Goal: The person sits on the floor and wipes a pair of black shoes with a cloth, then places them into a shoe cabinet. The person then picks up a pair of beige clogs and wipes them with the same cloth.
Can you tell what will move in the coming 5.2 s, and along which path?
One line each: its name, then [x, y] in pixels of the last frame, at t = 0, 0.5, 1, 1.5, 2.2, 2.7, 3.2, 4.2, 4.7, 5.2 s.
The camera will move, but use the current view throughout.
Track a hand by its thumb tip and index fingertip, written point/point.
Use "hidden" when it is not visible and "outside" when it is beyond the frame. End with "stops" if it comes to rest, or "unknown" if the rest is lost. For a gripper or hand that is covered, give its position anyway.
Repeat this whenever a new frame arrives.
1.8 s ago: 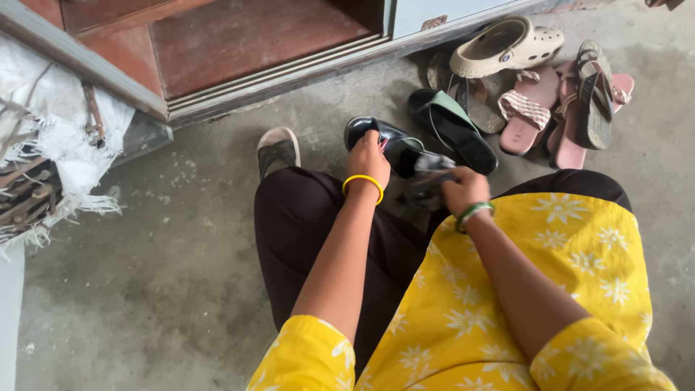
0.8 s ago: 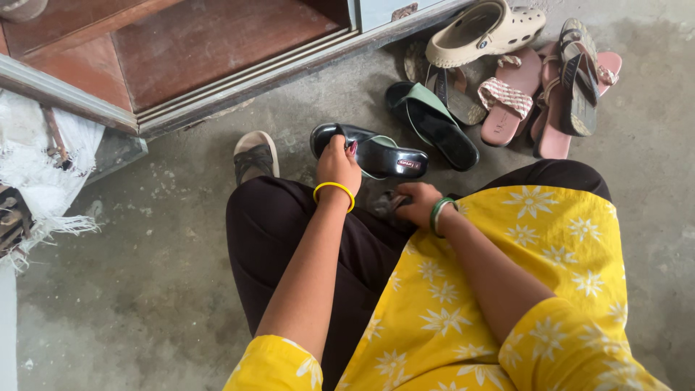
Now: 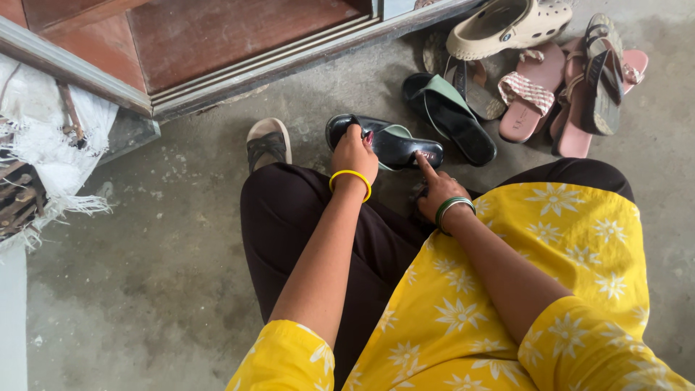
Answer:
blue-grey striped cloth: [420, 195] [415, 196] [422, 205] [419, 194] [424, 187] [431, 157] [410, 163] [438, 160] [434, 158] [418, 181]
right hand: [423, 200]/[420, 149] [416, 193]/[413, 142] [426, 195]/[418, 148] [422, 195]/[422, 144] [432, 188]/[432, 140] [436, 157]/[441, 142] [420, 184]/[404, 157] [452, 170]/[452, 143] [447, 177]/[437, 146] [434, 187]/[428, 169]

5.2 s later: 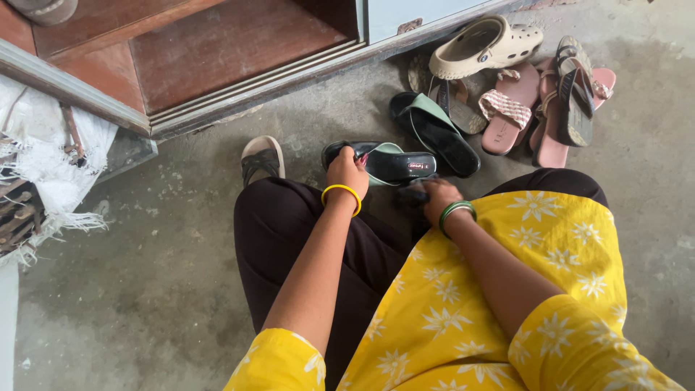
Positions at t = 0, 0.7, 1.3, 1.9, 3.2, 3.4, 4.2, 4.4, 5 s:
black sandal with green strap: [380, 163] [389, 158] [391, 158] [390, 158] [401, 171] [398, 158] [396, 161] [400, 163] [407, 151]
blue-grey striped cloth: [412, 197] [399, 167] [395, 178] [395, 181] [433, 175] [416, 157] [415, 165] [421, 171] [429, 172]
left hand: [360, 159]/[354, 160] [371, 160]/[366, 158] [374, 161]/[371, 158] [374, 162]/[372, 158] [382, 175]/[388, 163] [389, 182]/[396, 168] [387, 192]/[396, 163] [391, 189]/[399, 159] [393, 184]/[400, 148]
right hand: [427, 202]/[420, 184] [399, 204]/[384, 175] [404, 200]/[388, 179] [405, 196]/[391, 178] [444, 176]/[441, 154] [423, 183]/[421, 149] [424, 197]/[417, 163] [428, 185]/[432, 159] [436, 181]/[440, 160]

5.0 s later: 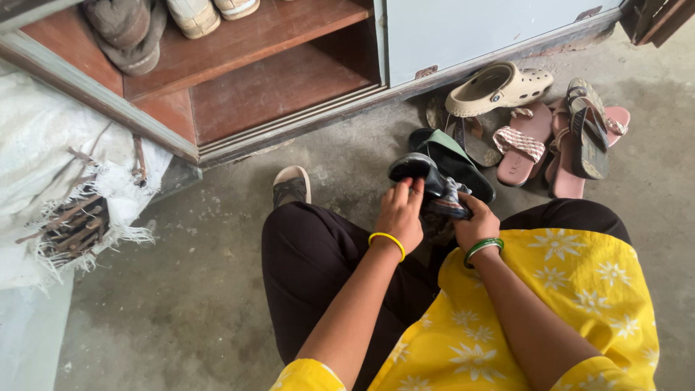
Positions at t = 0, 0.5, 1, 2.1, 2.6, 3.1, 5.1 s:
black sandal with green strap: [427, 181] [395, 180] [393, 170] stops
black sandal with green strap: [453, 163] [453, 163] [453, 163] [424, 178] [431, 177] [448, 192] [438, 182]
blue-grey striped cloth: [448, 202] [480, 196] [470, 190] [632, 62] [642, 95] [525, 180] [569, 120]
left hand: [413, 213]/[420, 179] [380, 175]/[368, 146] [406, 216]/[408, 191] [404, 157]/[404, 160] [412, 178]/[412, 166] [428, 195]/[438, 172] [428, 172]/[430, 157]
right hand: [455, 210]/[460, 191] [487, 207]/[493, 182] [458, 221]/[483, 182] [579, 140]/[608, 119] [639, 162]/[683, 116] [553, 183]/[555, 169] [585, 143]/[591, 123]

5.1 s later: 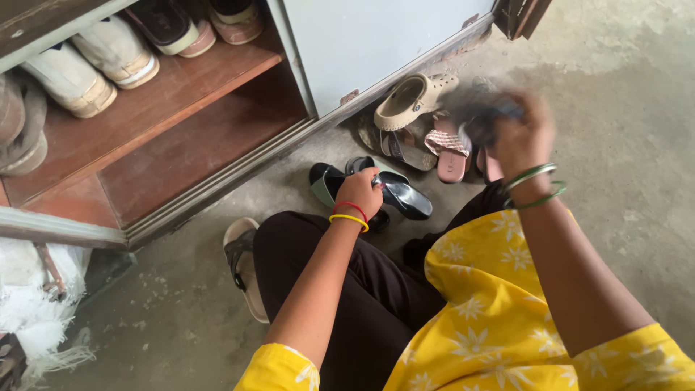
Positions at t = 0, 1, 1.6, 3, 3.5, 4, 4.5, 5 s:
blue-grey striped cloth: [481, 113] [422, 232] [453, 127] [435, 153] [411, 181] [423, 195] [422, 186] [425, 198]
right hand: [498, 129]/[498, 112] [428, 230]/[423, 226] [447, 157]/[447, 144] [445, 177]/[451, 160] [404, 218]/[394, 187] [413, 228]/[417, 199] [421, 215]/[415, 203] [435, 208]/[442, 197]

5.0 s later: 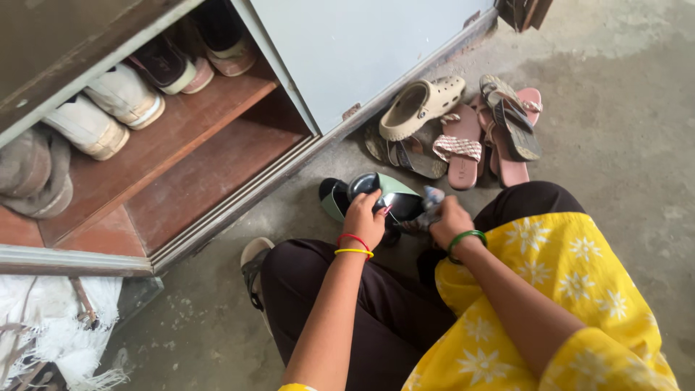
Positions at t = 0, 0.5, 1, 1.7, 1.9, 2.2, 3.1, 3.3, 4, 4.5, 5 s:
black sandal with green strap: [395, 200] [401, 203] [403, 204] [403, 201] [404, 198] [407, 197] [427, 192] [427, 189] [426, 202] [417, 211] [415, 217]
blue-grey striped cloth: [427, 210] [420, 184] [425, 196] [407, 215] [405, 226] [400, 230] [401, 193] [401, 192] [418, 173] [400, 204] [412, 194]
left hand: [383, 208]/[380, 190] [389, 214]/[390, 208] [386, 214]/[387, 207] [395, 226]/[399, 211] [394, 228]/[402, 217] [388, 222]/[396, 213] [403, 199]/[398, 190] [414, 206]/[402, 189] [418, 195]/[420, 189] [399, 208]/[398, 203] [400, 206]/[404, 199]
right hand: [439, 219]/[444, 207] [424, 195]/[421, 177] [433, 207]/[437, 193] [426, 217]/[422, 201] [424, 212]/[406, 186] [420, 206]/[401, 192] [428, 207]/[421, 198] [428, 206]/[421, 196] [424, 212]/[423, 204] [419, 222]/[411, 214] [409, 227]/[407, 214]

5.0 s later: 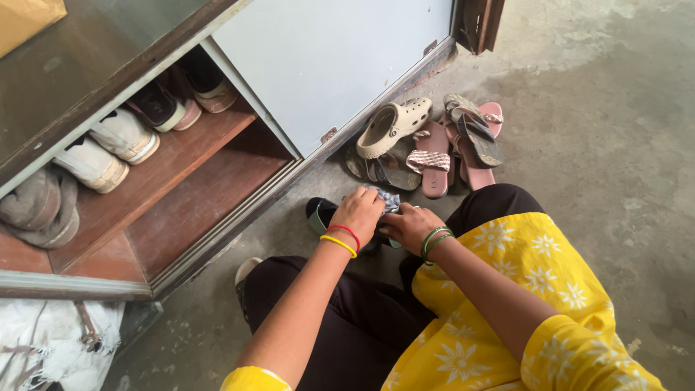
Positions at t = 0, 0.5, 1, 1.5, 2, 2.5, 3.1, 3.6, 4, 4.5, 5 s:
black sandal with green strap: [391, 223] [393, 220] [392, 209] [388, 210] [386, 212] [391, 208] [402, 208] [400, 206] [402, 206] [401, 211] [396, 211]
blue-grey striped cloth: [386, 202] [387, 201] [350, 196] [397, 232] [415, 220] [411, 218] [399, 181] [403, 172] [418, 161] [418, 191] [420, 196]
left hand: [376, 214]/[379, 207] [374, 207]/[372, 192] [336, 184]/[328, 178] [388, 234]/[389, 217] [394, 231]/[382, 205] [397, 232]/[387, 203] [402, 232]/[397, 200] [404, 230]/[398, 197] [400, 233]/[395, 200] [398, 237]/[391, 204] [393, 235]/[383, 204]
right hand: [386, 232]/[385, 221] [389, 231]/[381, 218] [393, 223]/[387, 207] [397, 213]/[386, 207] [424, 216]/[422, 205] [420, 219]/[421, 204] [417, 203]/[397, 188] [407, 190]/[405, 184] [425, 178]/[418, 163] [425, 203]/[420, 186] [428, 207]/[425, 190]

